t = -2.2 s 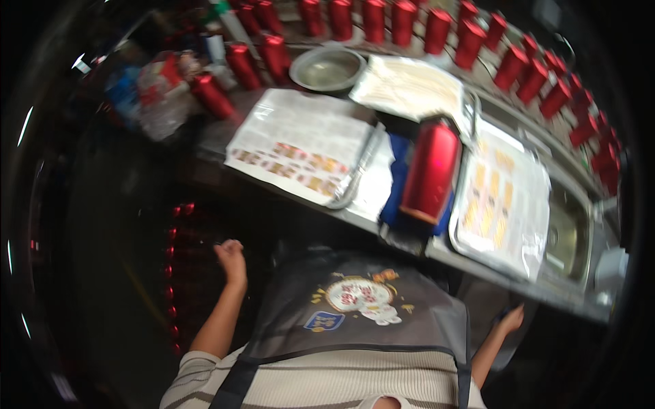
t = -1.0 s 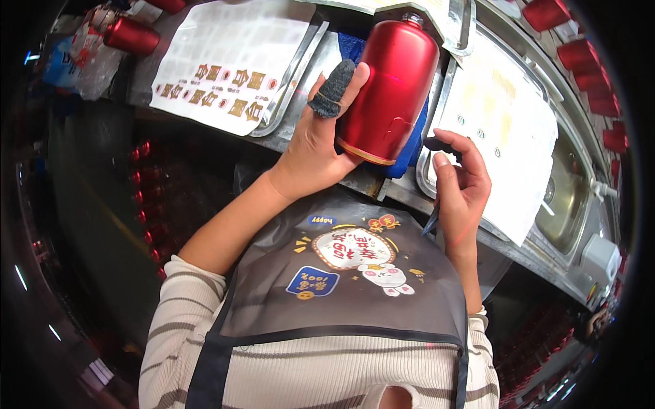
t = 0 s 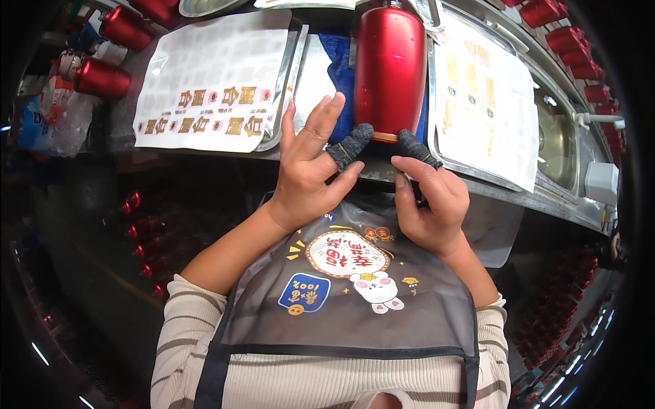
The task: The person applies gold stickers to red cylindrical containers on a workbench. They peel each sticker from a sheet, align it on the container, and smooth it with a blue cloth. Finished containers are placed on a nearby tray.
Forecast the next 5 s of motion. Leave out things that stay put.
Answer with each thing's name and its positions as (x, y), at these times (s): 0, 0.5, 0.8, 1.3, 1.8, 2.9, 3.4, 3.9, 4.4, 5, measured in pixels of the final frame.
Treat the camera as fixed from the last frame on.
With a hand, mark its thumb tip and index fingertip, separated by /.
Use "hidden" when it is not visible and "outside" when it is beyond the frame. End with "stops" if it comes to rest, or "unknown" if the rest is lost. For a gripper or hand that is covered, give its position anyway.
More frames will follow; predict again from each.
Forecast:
red bottle: (390, 74) (378, 76) (356, 94) (351, 132) (360, 131) (390, 103) (394, 104) (395, 109) stops
blue scraper: hidden hidden (473, 195) (514, 94) (516, 82) (540, 150) (483, 114) (470, 154) (466, 154) (469, 147)
gold square-seal sticker: hidden hidden (488, 56) (488, 56) (498, 46) (511, 74) (439, 60) (433, 57) stops
left hand: (350, 167)/(357, 138) (347, 155)/(352, 112) (392, 149)/(381, 55) (394, 164)/(372, 57) (406, 165)/(388, 66) (405, 155)/(398, 95) (427, 96)/(385, 65) (420, 88)/(386, 69) (417, 76)/(387, 60) (380, 57)/(368, 70)
right hand: (403, 175)/(399, 160) (398, 180)/(393, 167) (474, 138)/(476, 125) (498, 65)/(501, 51) (500, 54)/(504, 52) (504, 102)/(511, 87) (430, 62)/(433, 44) (439, 84)/(450, 65) (434, 82)/(451, 57) (453, 80)/(451, 61)

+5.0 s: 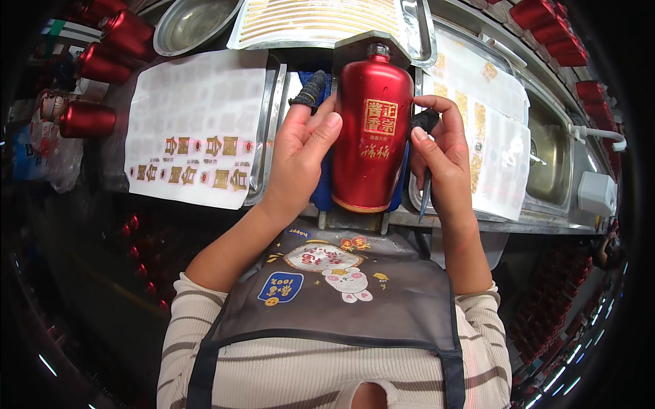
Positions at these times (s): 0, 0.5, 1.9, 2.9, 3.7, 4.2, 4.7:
blue scraper: (425, 196) (415, 205) (415, 198) (421, 204) (394, 202) (375, 201) (363, 184)
left hand: (336, 114)/(326, 126) (368, 125)/(346, 116) (369, 119)/(343, 119) (371, 141)/(346, 111) (334, 136)/(346, 110) (342, 134)/(352, 130) (324, 198)/(294, 108)
right hand: (413, 129)/(416, 103) (390, 136)/(415, 100) (398, 118)/(419, 100) (403, 130)/(421, 99) (377, 176)/(365, 167) (397, 187)/(394, 183) (378, 186)/(377, 185)

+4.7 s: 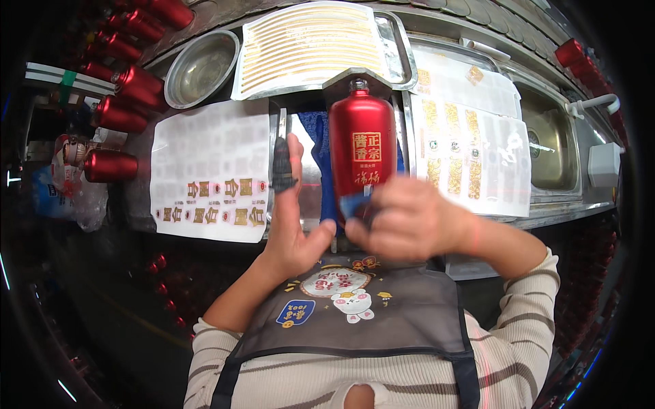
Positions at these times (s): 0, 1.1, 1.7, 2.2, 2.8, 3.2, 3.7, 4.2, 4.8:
red bottle: (362, 153) (359, 163) (370, 165) (370, 165) (370, 165) (370, 165) (363, 162) (357, 166) (354, 166)
blue scraper: (356, 203) (425, 228) hidden hidden hidden (424, 241) (424, 218) (396, 222) (393, 220)
gold two-character sticker: (203, 189) (203, 189) (212, 174) (211, 168) (178, 157) (207, 159) (359, 177) (359, 160) (356, 159)
left hand: (329, 221)/(291, 147) (379, 239)/(342, 151) (215, 153)/(180, 134) (205, 142)/(165, 133) (158, 148)/(150, 156) (170, 156)/(165, 152) (352, 142)/(352, 105) (356, 116)/(361, 64) (351, 116)/(356, 64)
right hand: (371, 203)/(367, 202) (409, 181)/(417, 150) (432, 163)/(428, 147) (434, 160)/(431, 145) (424, 166)/(422, 149) (410, 199)/(421, 149) (395, 222)/(405, 148) (375, 175)/(392, 132) (366, 184)/(390, 135)

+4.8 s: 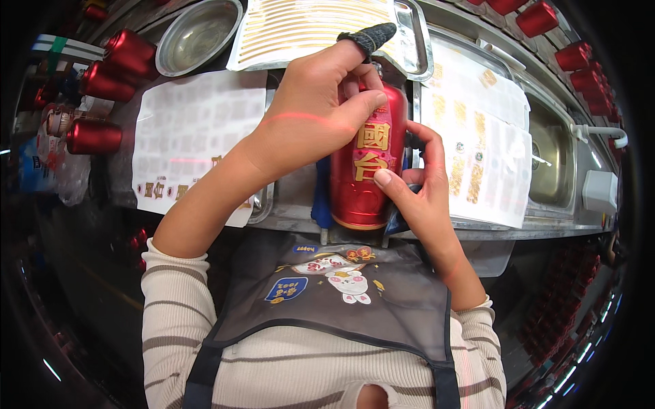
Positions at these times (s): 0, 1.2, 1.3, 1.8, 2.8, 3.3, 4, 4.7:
blue scraper: (399, 213) (396, 211) (400, 207) (403, 206) (408, 177) (409, 221) (450, 156) (434, 87)
left hand: (373, 98)/(386, 45) (374, 175)/(347, 141) (373, 167)/(349, 132) (368, 140)/(340, 125) (368, 107)/(347, 99) (356, 167)/(323, 153) (367, 177)/(340, 146) (372, 184)/(339, 127)
right hand: (377, 172)/(405, 124) (378, 164)/(383, 102) (387, 154)/(397, 97) (387, 145)/(409, 103) (389, 115)/(398, 96) (393, 162)/(404, 128) (459, 139)/(451, 131) (425, 81)/(438, 56)

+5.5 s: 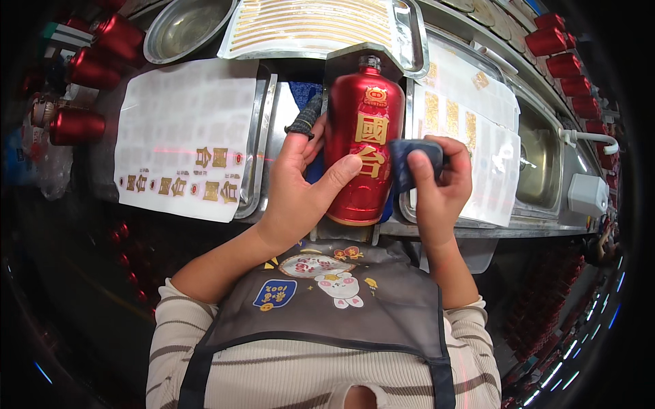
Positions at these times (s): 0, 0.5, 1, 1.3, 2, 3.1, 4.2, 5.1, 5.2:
blue scraper: (414, 162) (425, 154) (392, 199) (381, 211) (379, 213) (364, 175) (417, 175) (404, 183) (409, 185)
left hand: (358, 162)/(335, 132) (354, 191)/(356, 153) (364, 187)/(347, 161) (345, 149)/(332, 129) (361, 116)/(339, 109) (319, 189)/(321, 162) (351, 187)/(357, 150) (345, 128)/(339, 106) (348, 105)/(340, 90)
right hand: (410, 161)/(426, 145) (423, 147)/(432, 139) (394, 165)/(405, 146) (369, 167)/(398, 140) (369, 170)/(399, 142) (373, 200)/(361, 190) (413, 158)/(428, 151) (407, 174)/(418, 159) (414, 173)/(417, 155)

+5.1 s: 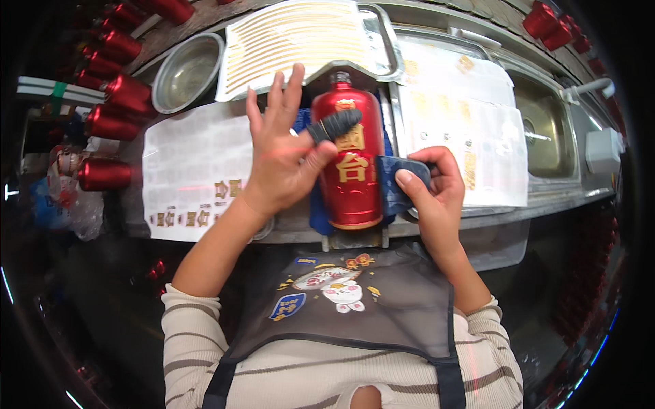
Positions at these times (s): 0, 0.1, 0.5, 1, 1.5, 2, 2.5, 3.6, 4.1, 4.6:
blue scraper: (401, 184) (407, 185) (456, 203) (527, 173) (495, 198) (418, 245) (416, 235) (398, 229) (399, 232) (403, 239)
gold band sticker with green emblem: (469, 143) (469, 143) (469, 143) (492, 130) (469, 164) (344, 206) (353, 197) stops
left hand: (332, 144)/(327, 125) (331, 122)/(325, 110) (348, 222)/(346, 191) (281, 184)/(275, 140) (379, 173)/(378, 114) (305, 216)/(297, 188) (310, 192)/(303, 187) (337, 192)/(319, 143) (338, 197)/(321, 147) (338, 207)/(327, 162)
right hand: (402, 175)/(410, 158) (408, 173)/(409, 154) (453, 171)/(463, 169) (514, 142)/(522, 147) (503, 169)/(510, 167) (405, 200)/(412, 198) (401, 188)/(407, 188) (378, 178)/(386, 155) (377, 185)/(389, 155) (377, 200)/(389, 156)

